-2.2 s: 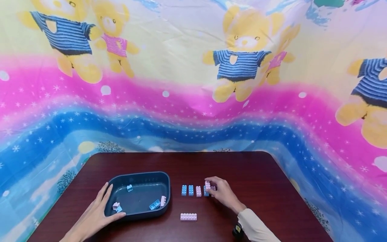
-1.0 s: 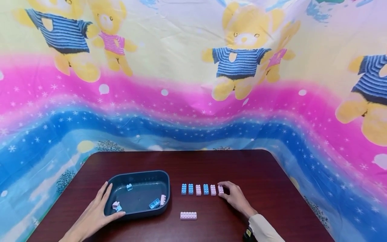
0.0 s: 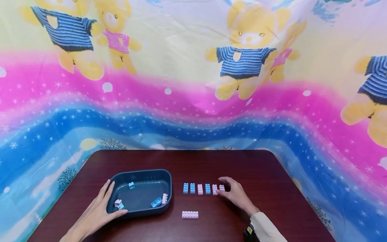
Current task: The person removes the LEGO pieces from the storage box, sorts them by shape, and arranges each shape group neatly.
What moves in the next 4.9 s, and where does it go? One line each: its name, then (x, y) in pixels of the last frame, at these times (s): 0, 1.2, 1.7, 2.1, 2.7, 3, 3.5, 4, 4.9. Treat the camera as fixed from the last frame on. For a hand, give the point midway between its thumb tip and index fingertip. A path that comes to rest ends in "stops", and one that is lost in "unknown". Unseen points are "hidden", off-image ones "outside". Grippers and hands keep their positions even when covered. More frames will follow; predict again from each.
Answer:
right hand: (219, 186) (171, 177) (153, 183) (142, 192) (134, 201) (130, 204) (126, 207) (124, 208) (120, 209)

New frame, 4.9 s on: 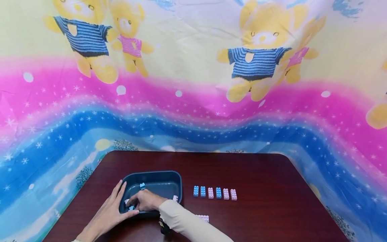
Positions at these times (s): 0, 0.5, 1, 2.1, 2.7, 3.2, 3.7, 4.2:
small blue square LEGO brick: (131, 208) (131, 208) (136, 206) (152, 199) (161, 196) (169, 194) (178, 191) (192, 193)
right hand: (132, 209) (131, 211) (135, 210) (150, 203) (160, 198) (168, 196) (177, 193) (191, 195)

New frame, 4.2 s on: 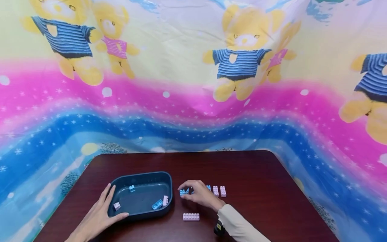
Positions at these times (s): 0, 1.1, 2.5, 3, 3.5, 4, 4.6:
small blue square LEGO brick: (182, 192) (187, 205) stops
right hand: (181, 194) (186, 207) (176, 189) (164, 185) (143, 192) (127, 201) (118, 206)

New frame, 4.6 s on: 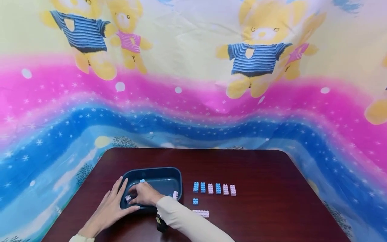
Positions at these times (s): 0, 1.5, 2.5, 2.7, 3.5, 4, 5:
small pink square LEGO brick: (128, 198) (134, 196) (154, 192) (157, 191) (178, 183) (192, 186) (204, 200)
right hand: (130, 199) (134, 199) (151, 196) (155, 195) (175, 186) (190, 189) (203, 204)

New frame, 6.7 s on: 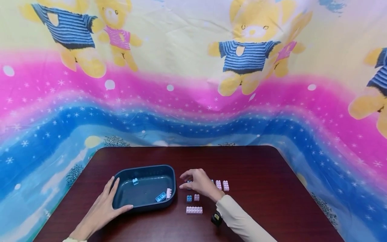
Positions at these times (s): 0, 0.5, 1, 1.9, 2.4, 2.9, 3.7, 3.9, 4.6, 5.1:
blue rectangular LEGO brick: (161, 197) (161, 197) (161, 197) (159, 198) (159, 198) (159, 194) (160, 187) (161, 184) (173, 182) (182, 180)
right hand: (181, 184) (168, 185) (160, 193) (158, 199) (158, 200) (156, 196) (158, 190) (159, 189) (165, 179) (178, 181)

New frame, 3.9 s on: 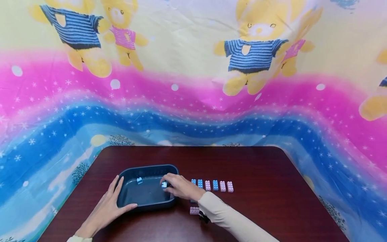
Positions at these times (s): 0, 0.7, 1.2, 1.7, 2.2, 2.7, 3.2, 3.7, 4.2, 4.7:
blue rectangular LEGO brick: (165, 184) (177, 182) (186, 180) (202, 184) (221, 182) (236, 181) (238, 185) stops
right hand: (163, 189) (169, 178) (182, 181) (201, 184) (219, 184) (234, 183) (236, 186) (235, 186) (235, 180) (217, 173)

